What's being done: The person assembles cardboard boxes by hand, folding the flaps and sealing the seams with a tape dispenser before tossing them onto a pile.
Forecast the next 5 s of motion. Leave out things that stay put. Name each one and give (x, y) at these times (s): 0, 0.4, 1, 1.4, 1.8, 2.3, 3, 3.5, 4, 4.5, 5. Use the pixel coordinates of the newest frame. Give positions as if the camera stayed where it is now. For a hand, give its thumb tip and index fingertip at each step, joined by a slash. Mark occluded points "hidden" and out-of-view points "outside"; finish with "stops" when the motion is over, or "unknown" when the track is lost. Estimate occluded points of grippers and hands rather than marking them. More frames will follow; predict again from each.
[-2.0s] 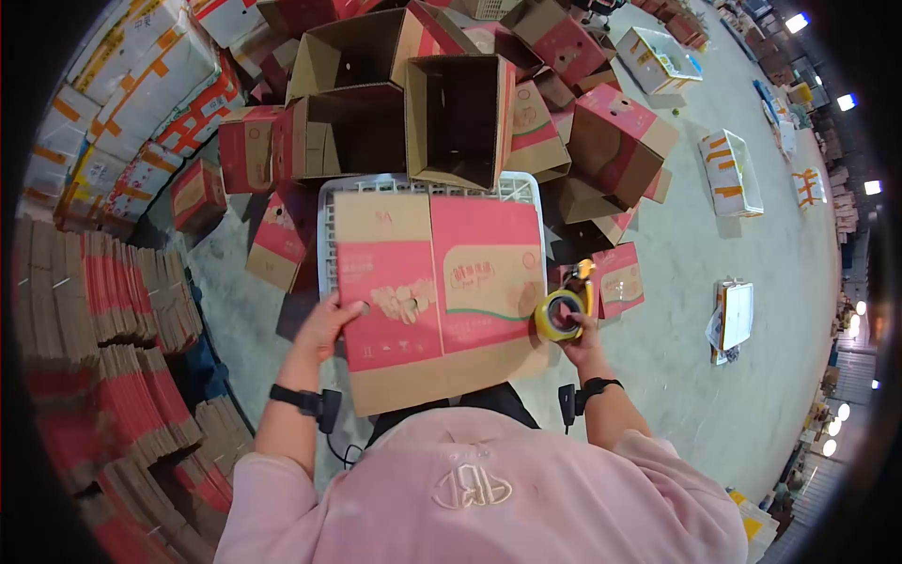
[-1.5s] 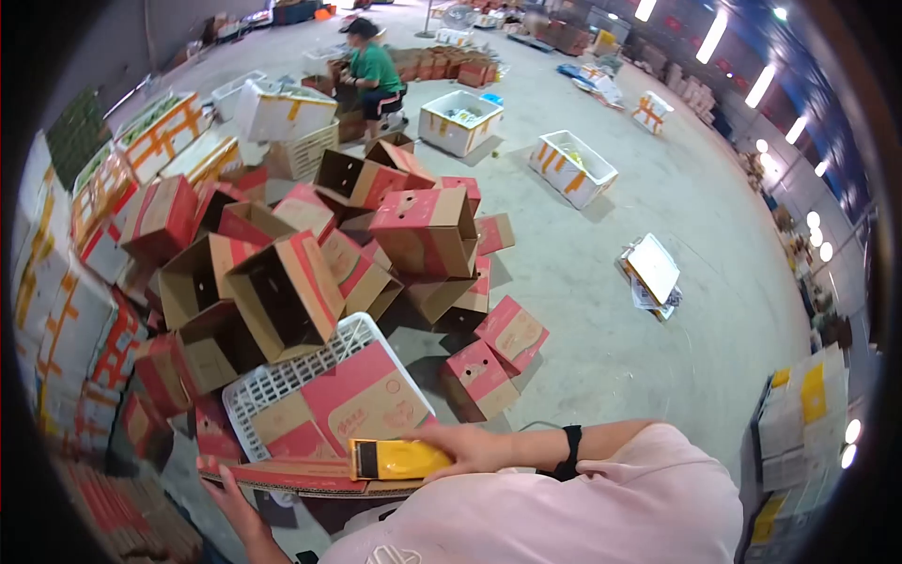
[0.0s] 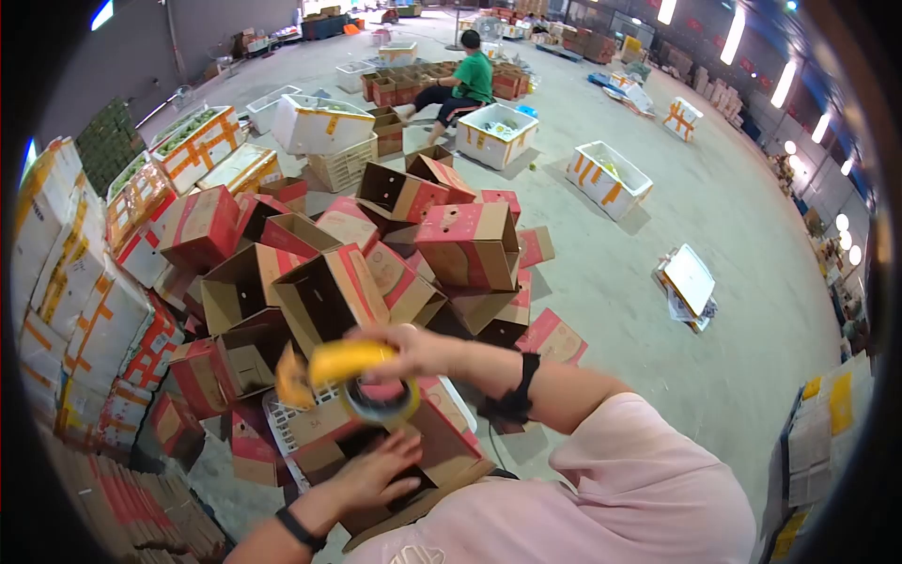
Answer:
yellow tape dispenser: (352, 378) (372, 398) (359, 433) (248, 398) (279, 454) (461, 420) (321, 312) (308, 419) (448, 426) (399, 297) (464, 409)
red-bottomed cardboard box: (395, 458) (374, 460) (371, 458) (339, 457) (350, 463) (364, 449) (345, 460) (359, 461) (368, 437) (310, 250) (344, 190)
brown-bottomed red cardboard box: (321, 423) (321, 423) (321, 423) (321, 423) (321, 423) (321, 423) (321, 423) (321, 423) (321, 423) (321, 423) (387, 444)
left hand: (412, 492)/(416, 459) (317, 488)/(284, 461) (342, 466)/(305, 441) (386, 484)/(348, 450) (393, 482)/(358, 451) (391, 485)/(367, 465) (399, 515)/(375, 491) (412, 502)/(391, 480) (398, 494)/(369, 471) (314, 426)/(284, 403) (336, 486)/(316, 477)
right hand: (376, 372)/(357, 333) (395, 409)/(372, 371) (404, 452)/(371, 408) (243, 404)/(241, 379) (255, 474)/(253, 450) (485, 426)/(453, 407) (305, 318)/(308, 297) (287, 436)/(288, 413) (455, 434)/(444, 412) (426, 308)/(414, 304) (471, 417)/(471, 412)

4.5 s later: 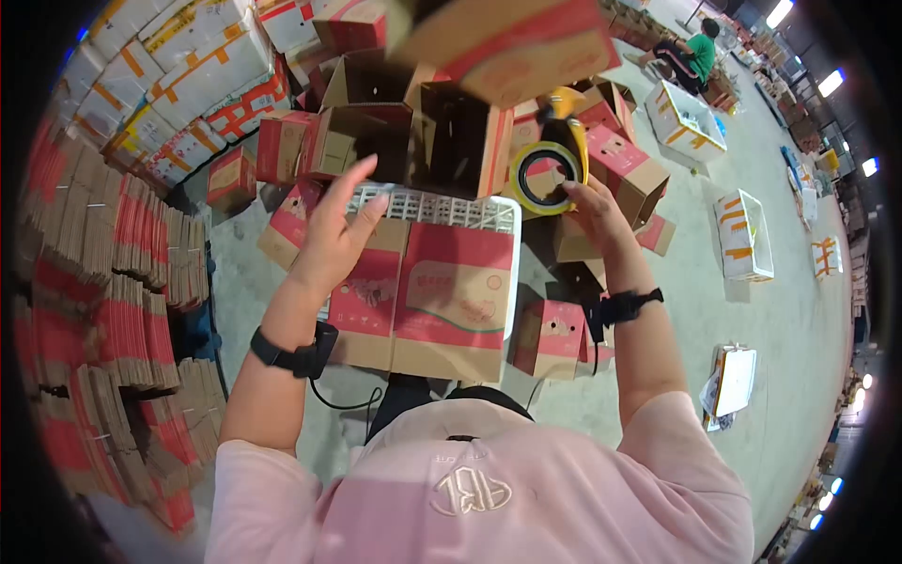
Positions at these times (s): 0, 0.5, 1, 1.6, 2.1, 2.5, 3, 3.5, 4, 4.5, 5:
yellow tape dispenser: (551, 158) (510, 314) (524, 296) (495, 263) (463, 258) (469, 161) (399, 193) (556, 157) (468, 222) (489, 194) (452, 255)
red-bottomed cardboard box: (507, 45) (532, 56) stops
brown-bottomed red cardboard box: (420, 299) (424, 301) (422, 309) (408, 280) (400, 272) (436, 245) (440, 298) (431, 292) (412, 307) (433, 267) (406, 271)
left hand: (382, 213)/(367, 173) (343, 302)/(332, 283) (316, 290)/(322, 280) (249, 241)/(270, 255) (289, 217)/(278, 189) (306, 238)/(311, 210) (404, 317)/(422, 299) (498, 338)/(534, 298) (349, 350)/(369, 338) (367, 230)/(362, 201) (430, 333)/(419, 273)
right hand: (570, 185)/(558, 176) (511, 326)/(512, 322) (533, 326)/(548, 295) (497, 293)/(513, 257) (473, 294)/(493, 247) (475, 207)/(494, 160) (419, 230)/(418, 172) (564, 165)/(577, 140) (485, 238)/(481, 201) (519, 201)/(515, 174) (470, 285)/(481, 221)

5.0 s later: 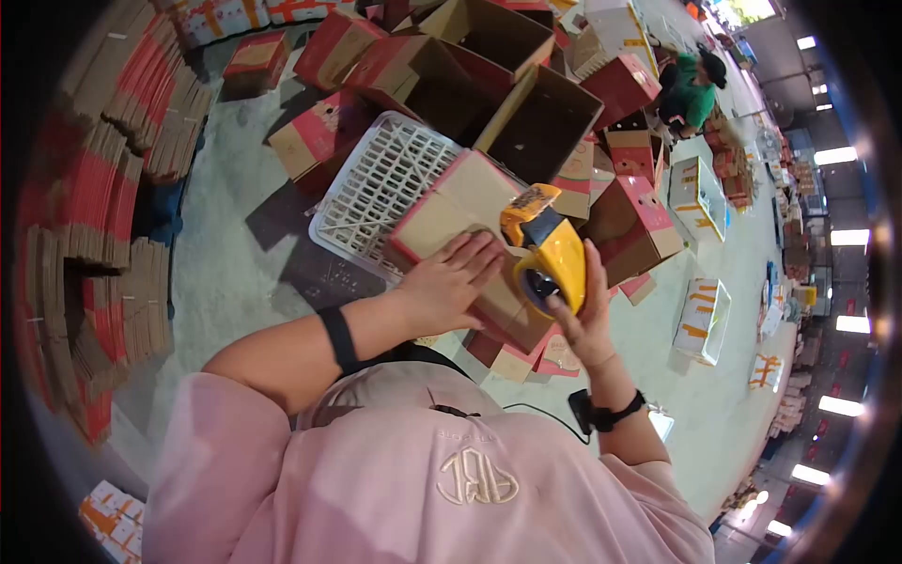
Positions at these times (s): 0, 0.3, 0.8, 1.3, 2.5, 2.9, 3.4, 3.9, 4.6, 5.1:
yellow tape dispenser: (545, 257) (474, 102) (462, 174) (591, 368) (577, 209) (532, 332) (586, 286) (645, 231) (525, 270) (579, 462)
brown-bottomed red cardboard box: (479, 247) (469, 251) (469, 257) (516, 261) (514, 277) (567, 274) (616, 295) (646, 82) (606, 93) (606, 93)
white plastic crate: (395, 195) (395, 195) (395, 195) (395, 195) (395, 195) (395, 195) (395, 195) (430, 220) (412, 232) (436, 307)
left hand: (482, 318)/(497, 256) (478, 319)/(494, 255) (477, 312)/(499, 259) (477, 313)/(498, 275) (486, 344)/(513, 307) (516, 321)/(535, 276) (578, 292)/(582, 247) (410, 199)/(401, 175) (350, 155)/(349, 157) (423, 183)/(427, 174)
right hand: (552, 292)/(586, 240) (471, 87)/(487, 73) (432, 159)/(440, 142) (594, 380)/(599, 348) (558, 202)/(566, 193) (532, 350)/(544, 329) (550, 346)/(554, 321) (635, 249)/(632, 237) (526, 279)/(525, 285) (576, 470)/(574, 461)

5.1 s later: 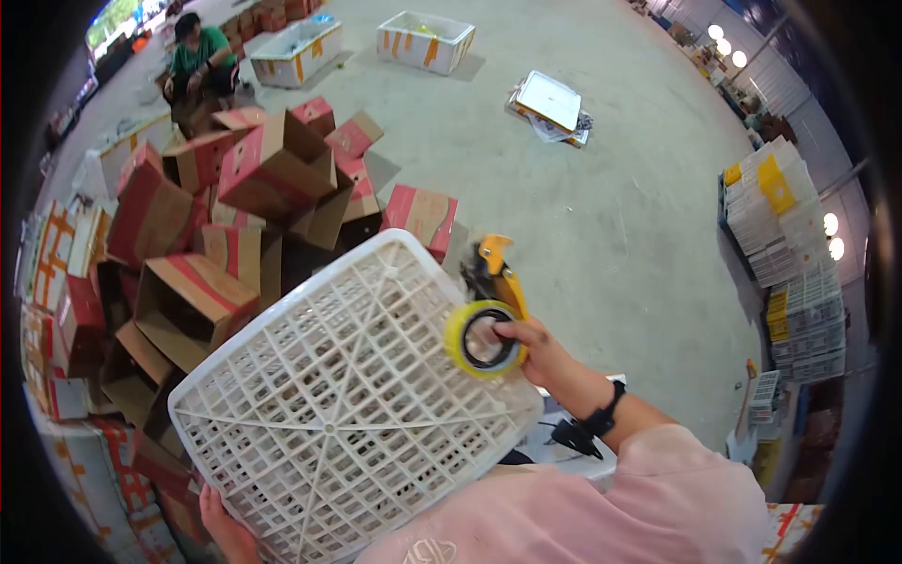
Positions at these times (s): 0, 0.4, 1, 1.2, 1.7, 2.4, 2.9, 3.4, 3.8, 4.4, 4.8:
yellow tape dispenser: (488, 317) (668, 321) (722, 323) (728, 289) (691, 154) (614, 37) (574, 5) outside outside outside outside
white plastic crate: (345, 416) (467, 327) (604, 242) (620, 218) (588, 133) (530, 47) (501, 13) outside outside outside outside
left hand: (211, 488)/(209, 475) (284, 336)/(282, 307) (544, 122)/(541, 117) (573, 107)/(571, 104) (527, 57)/(524, 57) (477, 1)/(471, 1) outside outside outside outside outside
right hand: (498, 326)/(487, 321) (673, 332)/(666, 327) (725, 330)/(718, 325) (732, 294)/(727, 292) (696, 158)/(693, 159) (618, 39)/(616, 40) (577, 6)/(575, 7) outside outside outside outside

